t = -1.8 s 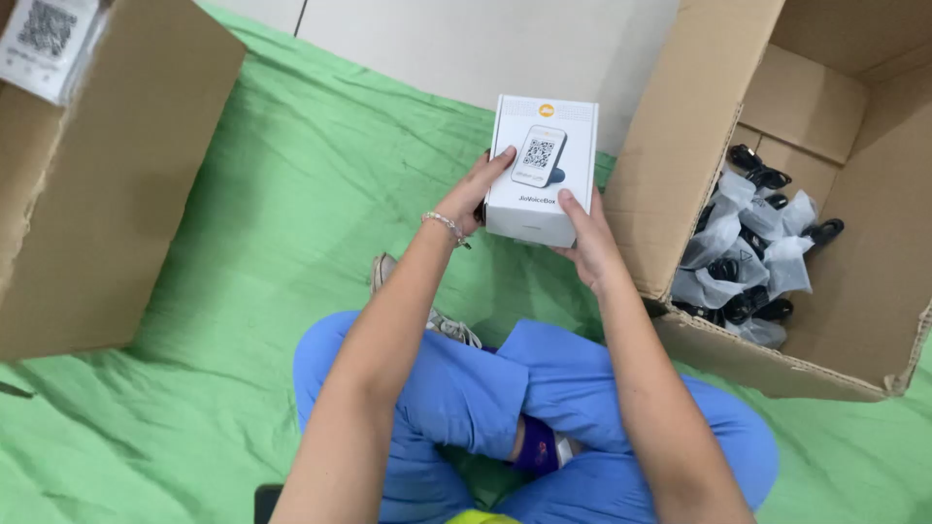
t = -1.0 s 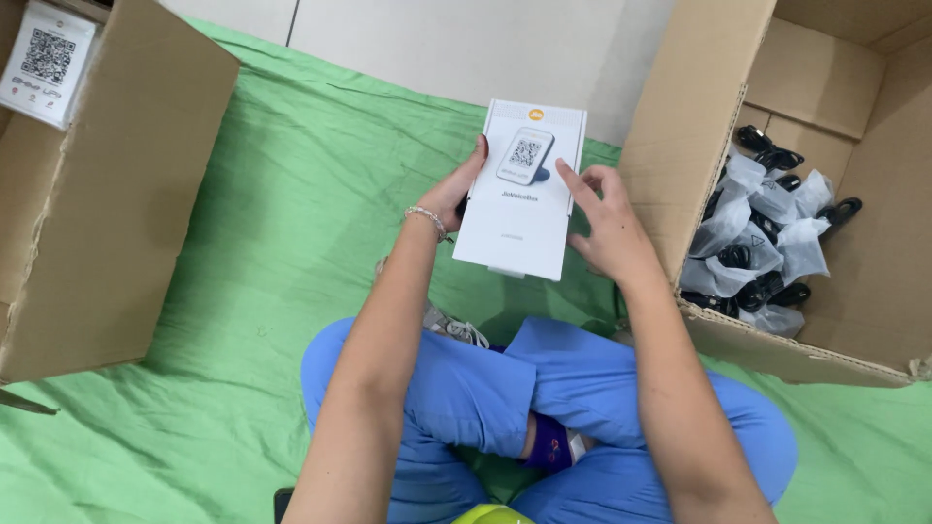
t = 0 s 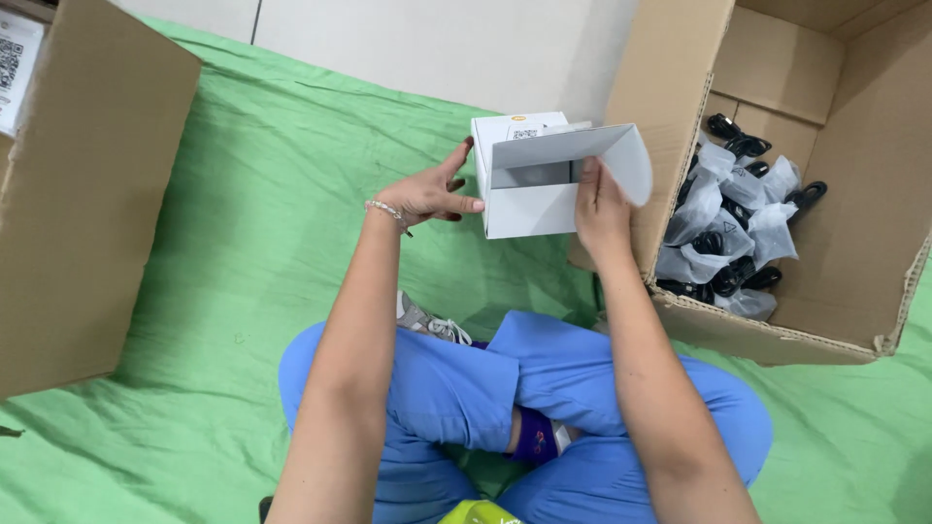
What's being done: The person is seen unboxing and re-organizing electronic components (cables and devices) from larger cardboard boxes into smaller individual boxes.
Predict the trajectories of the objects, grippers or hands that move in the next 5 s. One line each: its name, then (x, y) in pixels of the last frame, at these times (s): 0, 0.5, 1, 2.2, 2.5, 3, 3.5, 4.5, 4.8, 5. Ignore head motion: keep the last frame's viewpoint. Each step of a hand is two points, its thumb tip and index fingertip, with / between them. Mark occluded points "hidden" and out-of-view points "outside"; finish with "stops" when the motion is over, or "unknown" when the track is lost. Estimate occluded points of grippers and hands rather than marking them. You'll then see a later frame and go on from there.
white JioVoiceBox product box: (536, 178) (510, 180) (507, 186) (523, 182) stops
white folded cardboard insert: hidden (506, 180) (506, 180) (416, 190) (419, 180) (415, 193) (415, 193) (415, 193) (436, 196) (406, 195)
power adapter in translucent wrap: hidden hidden hidden (519, 175) (517, 178) (530, 176) (673, 185) (790, 214) stops
left hand: (481, 208)/(467, 139) (476, 120)/(469, 140) (422, 83)/(411, 54) (371, 152)/(372, 123) (359, 138)/(363, 116) (481, 175)/(483, 182) (519, 176)/(515, 184) (624, 164)/(626, 139) (362, 161)/(333, 124) (371, 184)/(349, 158)
right hand: (587, 159)/(579, 165) (545, 194)/(562, 154) (529, 201)/(560, 151) (541, 185)/(534, 159) (502, 197)/(516, 167) (517, 178)/(528, 162) (620, 196)/(618, 175) (698, 185)/(697, 158) (492, 219)/(490, 190) (444, 231)/(459, 193)

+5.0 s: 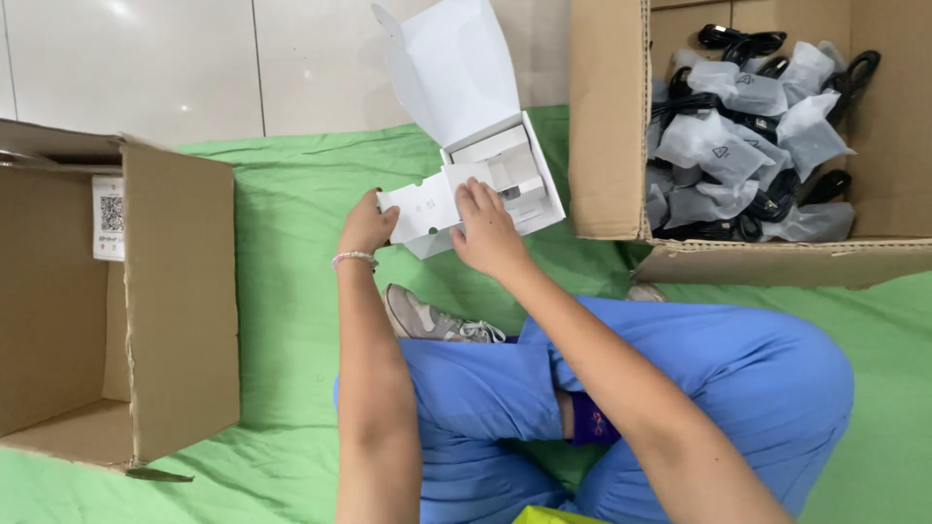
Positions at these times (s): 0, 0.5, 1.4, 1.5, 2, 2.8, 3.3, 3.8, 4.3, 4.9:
white folded cardboard insert: (427, 208) (450, 175) (505, 160) (507, 162) (504, 165) (500, 169) (500, 169) (500, 169) (500, 169) hidden
left hand: (395, 209)/(375, 192) (403, 169)/(410, 143) (468, 160)/(464, 133) (473, 162)/(460, 130) (463, 152)/(433, 128) (398, 133)/(442, 116) (464, 180)/(436, 109) (481, 200)/(439, 127) (465, 205)/(448, 127) (453, 171)/(432, 125)
right hand: (456, 234)/(460, 195) (517, 195)/(506, 127) (565, 170)/(532, 102) (564, 162)/(532, 105) (555, 182)/(540, 105) (550, 182)/(538, 109) (552, 185)/(544, 117) (545, 141)/(533, 112) (541, 157)/(545, 132) (548, 161)/(526, 134)

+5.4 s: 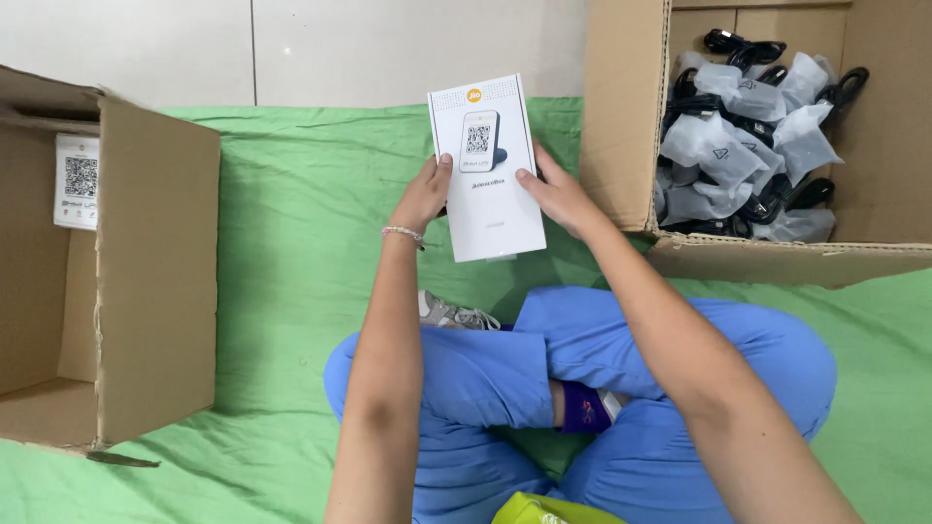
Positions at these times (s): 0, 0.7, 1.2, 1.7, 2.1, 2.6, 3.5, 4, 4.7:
white JioVoiceBox product box: (486, 167) (468, 122) (477, 122) (492, 106) (504, 58) outside outside outside hidden
large cardboard box of cables and adapters: (766, 134) (766, 134) (766, 134) (766, 134) (766, 134) (766, 134) (766, 134) (774, 82) (809, 55)
left hand: (449, 159)/(438, 159) (394, 125)/(437, 122) (418, 128)/(428, 119) (459, 156)/(431, 104) (476, 162)/(430, 90) (687, 107)/(674, 23) outside (680, 261)/(681, 203) (592, 236)/(585, 200)
right hand: (515, 175)/(525, 137) (543, 132)/(532, 111) (540, 132)/(533, 110) (518, 158)/(553, 82) (523, 153)/(550, 84) (770, 133)/(883, 90) outside (747, 251)/(751, 212) (595, 185)/(601, 94)

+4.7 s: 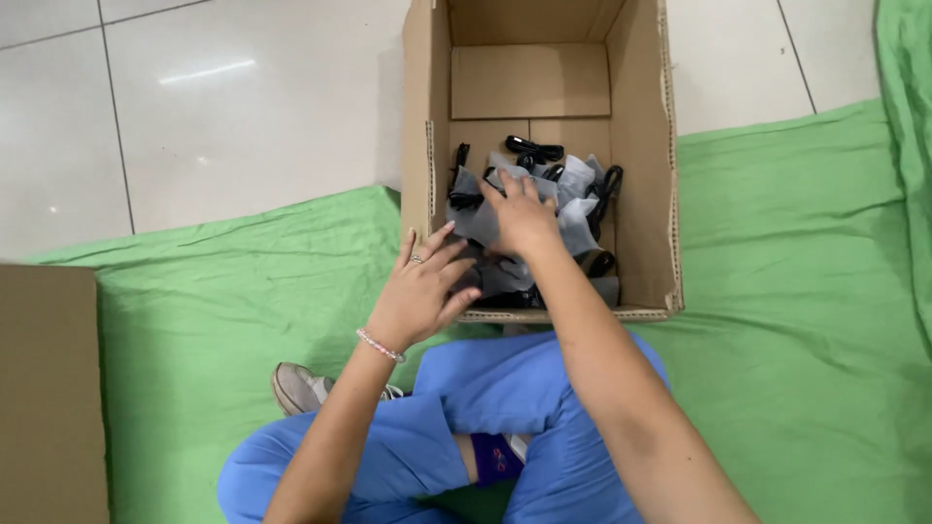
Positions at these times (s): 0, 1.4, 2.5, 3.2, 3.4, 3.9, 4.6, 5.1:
coiled black cable: (466, 199) (496, 195) (493, 143) (495, 129) (499, 118) (510, 110) stops
coiled black cable: (534, 148) (534, 148) (537, 128) (542, 122) (565, 100) (546, 94) stops
coiled black cable: hidden (574, 184) (543, 152) (572, 87) stops
left hand: (482, 309)/(472, 278) (475, 209)/(483, 169) (493, 153)/(478, 144) (489, 156)/(493, 143) (501, 146)/(493, 121) (545, 205)/(529, 168) (518, 254)/(511, 225) (507, 224)/(508, 212)
right hand: (493, 256)/(480, 180) (571, 221)/(573, 196) (536, 152)/(540, 146) (556, 157)/(548, 151) (569, 139)/(567, 131) (557, 166)/(563, 144) (549, 233)/(557, 220) (543, 208)/(556, 184)

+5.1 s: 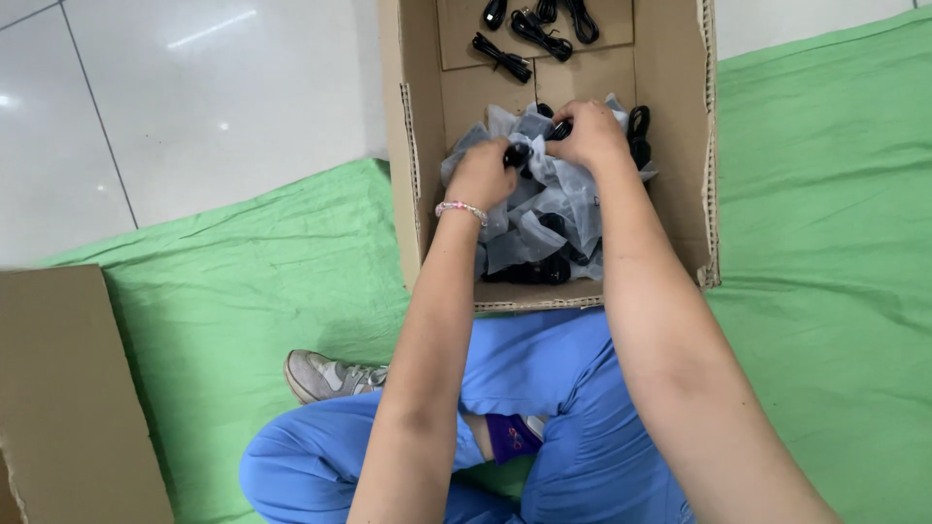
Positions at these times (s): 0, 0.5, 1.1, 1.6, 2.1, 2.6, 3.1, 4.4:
coiled black cable: (559, 130) (510, 106) (547, 61) stops
coiled black cable: hidden hidden hidden hidden (534, 191) (537, 155) (581, 36) hidden
left hand: (506, 175)/(506, 160) (496, 115)/(509, 112) (562, 202)/(558, 143) (460, 107)/(448, 90) (527, 222)/(520, 183) (534, 177)/(528, 153) (539, 213)/(541, 176) (483, 185)/(490, 173)
right hand: (545, 152)/(559, 122) (501, 126)/(514, 90) (569, 160)/(574, 124) (546, 191)/(540, 158) (556, 184)/(548, 165) (529, 164)/(526, 142) (558, 104)/(553, 100) (546, 191)/(542, 178)

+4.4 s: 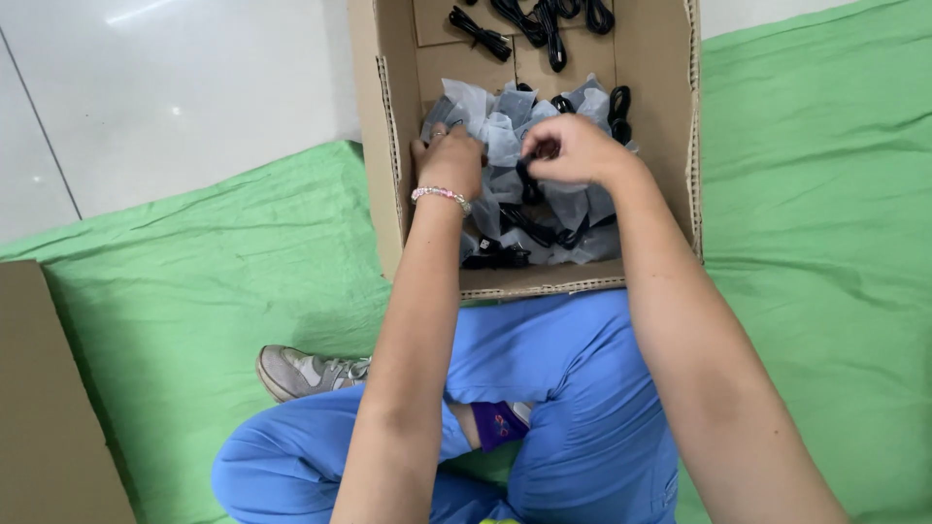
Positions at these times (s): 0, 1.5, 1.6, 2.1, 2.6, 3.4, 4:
coiled black cable: (530, 175) (531, 70) (531, 70) (531, 70) (531, 70) (531, 70) (546, 49)
coiled black cable: hidden hidden hidden (483, 162) (478, 99) (514, 100) hidden
left hand: (469, 168)/(475, 156) (493, 172)/(489, 179) (484, 181)/(482, 174) (486, 148)/(466, 136) (470, 89)/(470, 83) (526, 150)/(514, 110) (471, 127)/(475, 108)
right hand: (533, 172)/(528, 160) (512, 157)/(504, 159) (521, 173)/(519, 175) (519, 208)/(528, 172) (564, 140)/(572, 126) (547, 127)/(536, 107) (522, 112)/(524, 108)

